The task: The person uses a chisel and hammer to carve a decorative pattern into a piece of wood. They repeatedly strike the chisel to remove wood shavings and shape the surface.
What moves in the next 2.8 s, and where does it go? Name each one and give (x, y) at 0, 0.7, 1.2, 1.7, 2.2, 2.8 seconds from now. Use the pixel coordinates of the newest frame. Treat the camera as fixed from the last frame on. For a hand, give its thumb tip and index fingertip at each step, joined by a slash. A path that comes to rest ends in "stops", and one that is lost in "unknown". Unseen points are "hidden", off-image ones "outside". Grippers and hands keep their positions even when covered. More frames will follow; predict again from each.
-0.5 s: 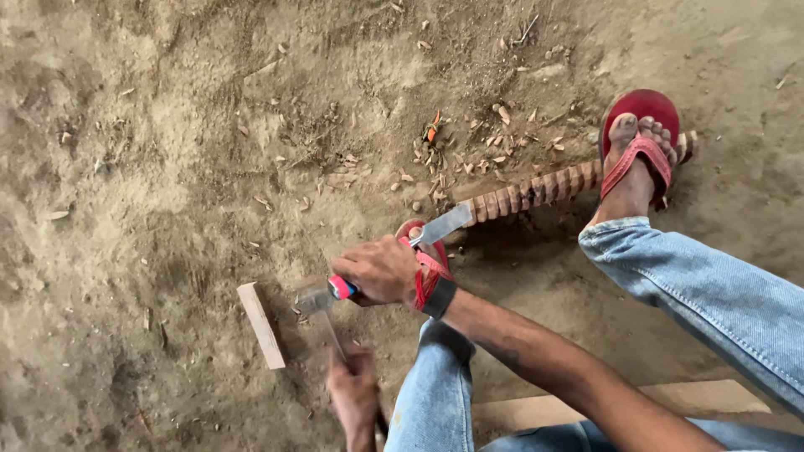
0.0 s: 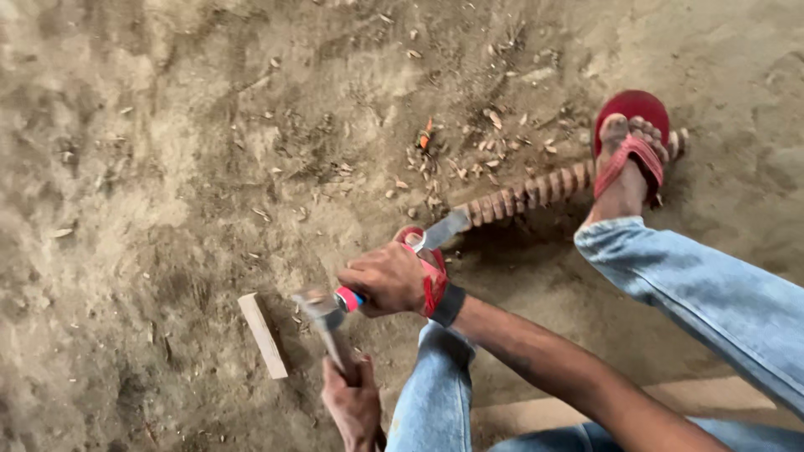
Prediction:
chisel with pink and blue handle: (404, 257) (422, 252) (422, 249) (426, 248) (398, 247) (398, 235)
hammer with wooden handle: (335, 347) (350, 338) (351, 336) (358, 328) (322, 344) (317, 343)
left hand: (358, 356)/(348, 361) (359, 349)/(354, 364) (362, 345)/(351, 360) (377, 334)/(369, 345) (350, 339)/(340, 347) (350, 338)/(339, 345)
right hand: (355, 293)/(356, 283) (378, 290)/(384, 276) (376, 286)/(384, 272) (378, 279)/(387, 266) (340, 276)/(343, 271) (341, 256)/(349, 253)

